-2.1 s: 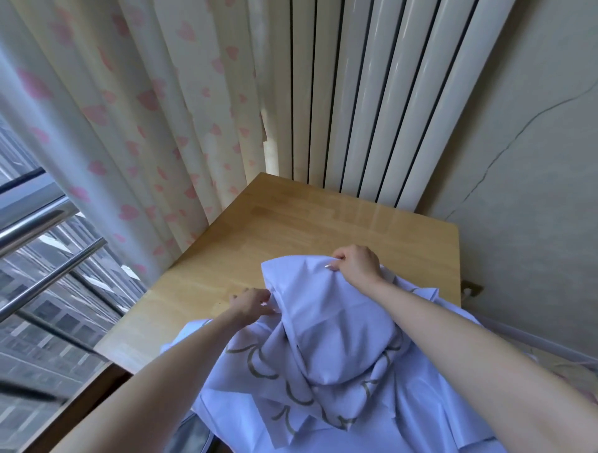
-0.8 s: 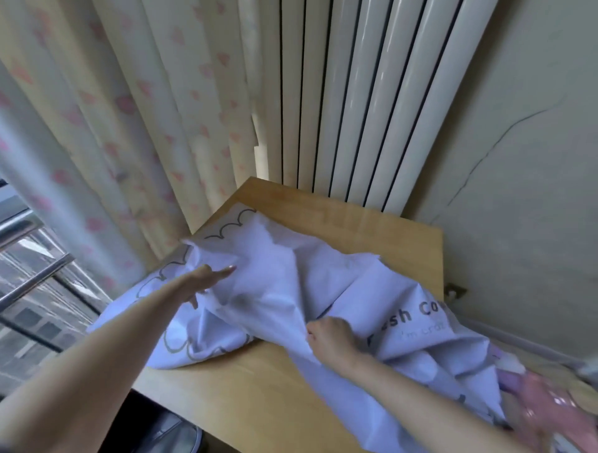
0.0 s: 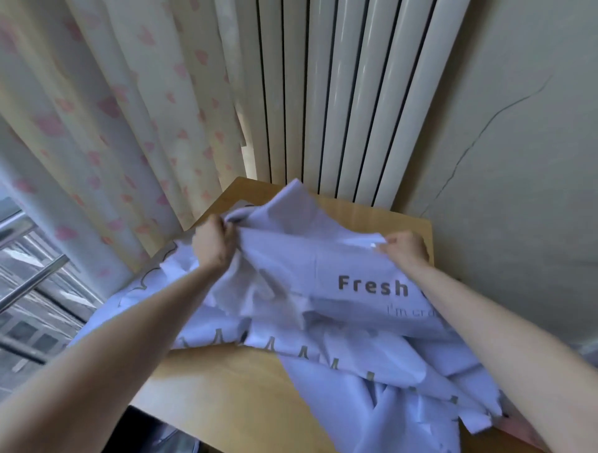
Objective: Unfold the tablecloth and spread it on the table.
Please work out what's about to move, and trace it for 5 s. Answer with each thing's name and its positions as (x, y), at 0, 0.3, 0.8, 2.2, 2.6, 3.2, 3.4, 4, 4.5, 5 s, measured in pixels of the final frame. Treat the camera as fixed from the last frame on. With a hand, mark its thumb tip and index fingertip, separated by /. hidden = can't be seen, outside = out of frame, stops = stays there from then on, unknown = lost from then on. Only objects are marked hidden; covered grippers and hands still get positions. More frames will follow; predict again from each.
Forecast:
white tablecloth with cookie print: (313, 299) (297, 194) (298, 216) (310, 247) (314, 256) (295, 290) (291, 294) (287, 284) (276, 329) (273, 305)
left hand: (223, 220)/(219, 230) (197, 71)/(210, 89) (238, 266)/(229, 270) (331, 278)/(332, 280) (259, 244)/(265, 242) (194, 300)/(195, 299) (190, 307)/(192, 299) (166, 296)/(172, 291) (324, 321)/(318, 305) (250, 283)/(250, 287)
right hand: (373, 246)/(392, 251) (385, 113)/(386, 110) (362, 275)/(363, 283) (362, 298)/(367, 305) (402, 417)/(399, 414) (386, 326)/(390, 294) (387, 311)/(385, 313) (385, 264)/(395, 264) (329, 317)/(328, 318) (357, 280)/(364, 285)

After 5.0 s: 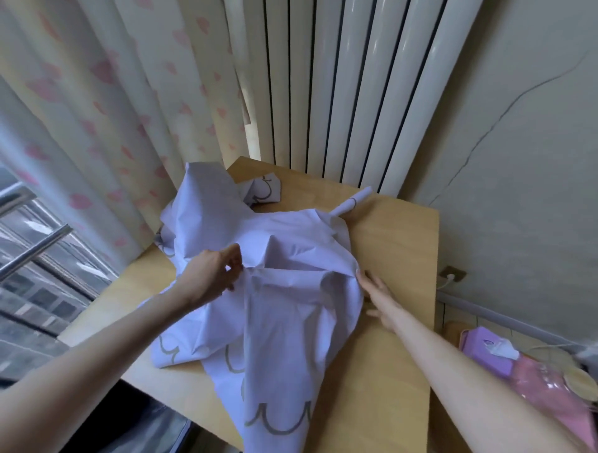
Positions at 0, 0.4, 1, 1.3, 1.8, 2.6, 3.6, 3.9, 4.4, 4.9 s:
white tablecloth with cookie print: (262, 290) (283, 287) (278, 289) (280, 297) (288, 293) (289, 271) (283, 265) (285, 275) (295, 291) (312, 307)
left hand: (238, 266)/(238, 270) (246, 285)/(230, 290) (208, 306)/(197, 310) (231, 308)/(209, 323) (261, 303)/(252, 314) (219, 290)/(220, 291) (370, 297)/(303, 274) (366, 278)/(338, 276) (265, 427)/(264, 430) (206, 341)/(191, 362)
right hand: (352, 268)/(360, 273) (365, 244)/(383, 247) (363, 254)/(363, 253) (386, 309)/(389, 307) (384, 333)/(387, 338) (435, 231)/(436, 225) (367, 234)/(384, 238) (360, 258)/(376, 257) (403, 255)/(412, 254) (352, 244)/(347, 229)

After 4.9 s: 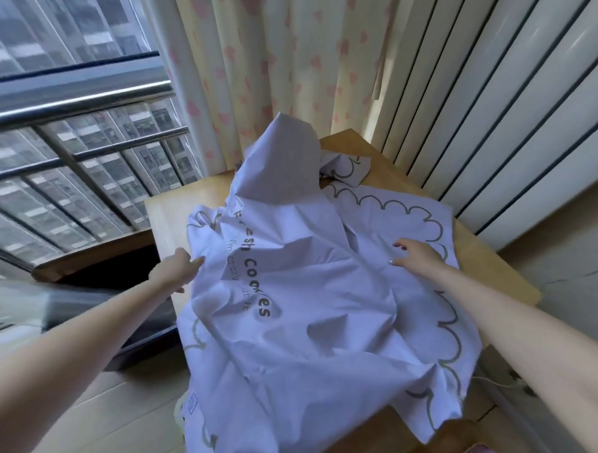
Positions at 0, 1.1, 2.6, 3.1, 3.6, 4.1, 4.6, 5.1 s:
white tablecloth with cookie print: (313, 294) (331, 294) hidden (359, 262) (354, 267) (367, 250) (359, 248) (354, 238)
left hand: (203, 258)/(188, 265) (210, 251)/(212, 248) unknown
right hand: (389, 263)/(395, 246) (457, 253)/(465, 263) unknown

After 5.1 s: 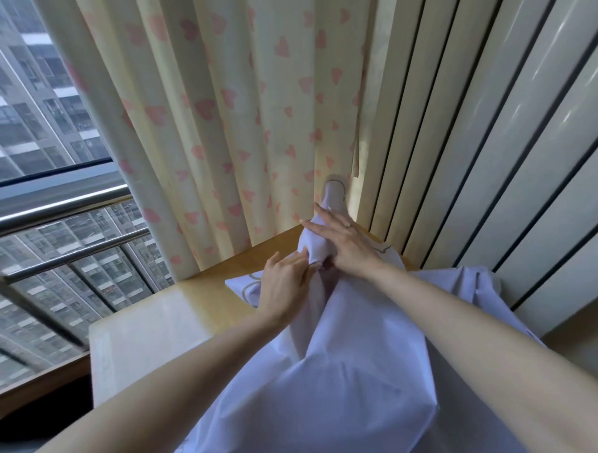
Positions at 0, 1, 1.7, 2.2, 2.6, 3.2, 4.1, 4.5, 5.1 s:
white tablecloth with cookie print: (364, 369) (319, 416) (357, 435) (338, 443) (318, 426) (293, 447) (300, 417) (294, 417) (292, 425)
left hand: (317, 258)/(301, 276) (257, 243)/(259, 257) (195, 225)/(191, 233) (196, 272)/(201, 269) (188, 256)/(190, 255) (160, 252)/(166, 248) (177, 327)/(215, 287) (204, 326)/(231, 293) (147, 367)/(159, 363)
right hand: (325, 254)/(305, 223) (296, 276)/(324, 246) (318, 381)/(316, 349) (264, 434)/(263, 417) outside/(362, 448) outside (234, 397)/(257, 338) (257, 389)/(259, 365) (205, 393)/(219, 387)

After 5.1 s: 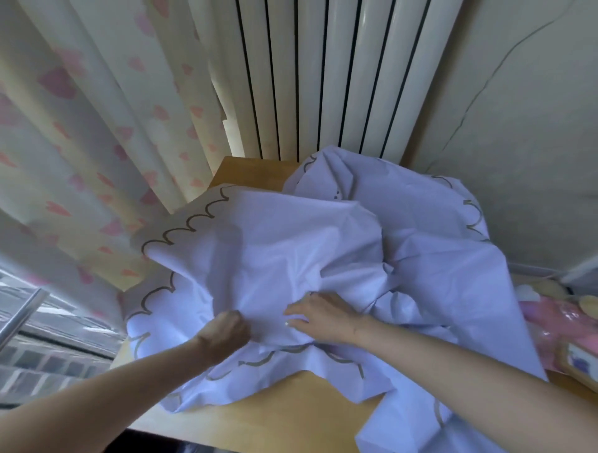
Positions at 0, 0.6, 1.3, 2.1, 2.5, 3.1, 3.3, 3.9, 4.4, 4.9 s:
white tablecloth with cookie print: (350, 285) (337, 273) (337, 264) (320, 245) (316, 242) (312, 246) (318, 238) (297, 204) (308, 221) (309, 223)
left hand: (209, 365)/(222, 350) (291, 189)/(293, 192) (256, 240)/(252, 238) (264, 231)/(251, 239) (242, 203)/(232, 220) (264, 214)/(270, 199) (248, 201)/(250, 193) (207, 87)/(206, 82) (266, 198)/(267, 201) (262, 164)/(258, 163)
right hand: (289, 319)/(287, 314) (332, 214)/(331, 206) (297, 216)/(281, 203) (320, 217)/(312, 205) (347, 181)/(349, 181) (309, 200)/(310, 204) (318, 181)/(320, 185) (322, 79)/(324, 82) (293, 194)/(299, 172) (330, 156)/(328, 150)

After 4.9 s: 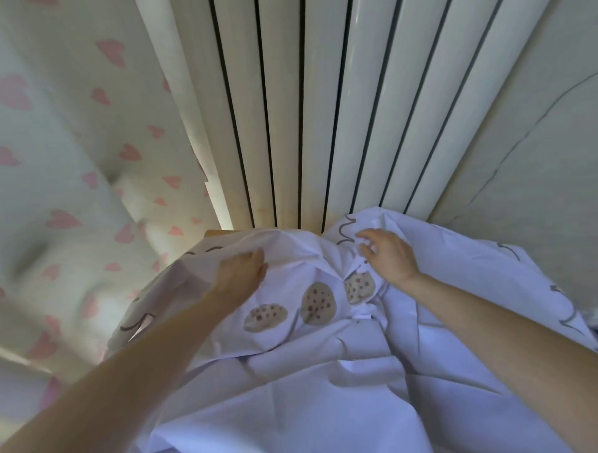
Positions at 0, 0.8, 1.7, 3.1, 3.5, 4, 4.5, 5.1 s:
white tablecloth with cookie print: (346, 350) (338, 324) (335, 325) (317, 317) (323, 318) (336, 352) (373, 403) outside
left hand: (267, 261)/(260, 256) (250, 219)/(256, 212) (261, 271)/(243, 226) (223, 267)/(220, 248) (245, 260)/(226, 240) (303, 343)/(283, 323) outside outside
right hand: (363, 243)/(357, 233) (410, 223)/(402, 221) (401, 248)/(396, 217) (328, 261)/(317, 241) (336, 281)/(332, 265) (335, 349)/(325, 315) outside outside

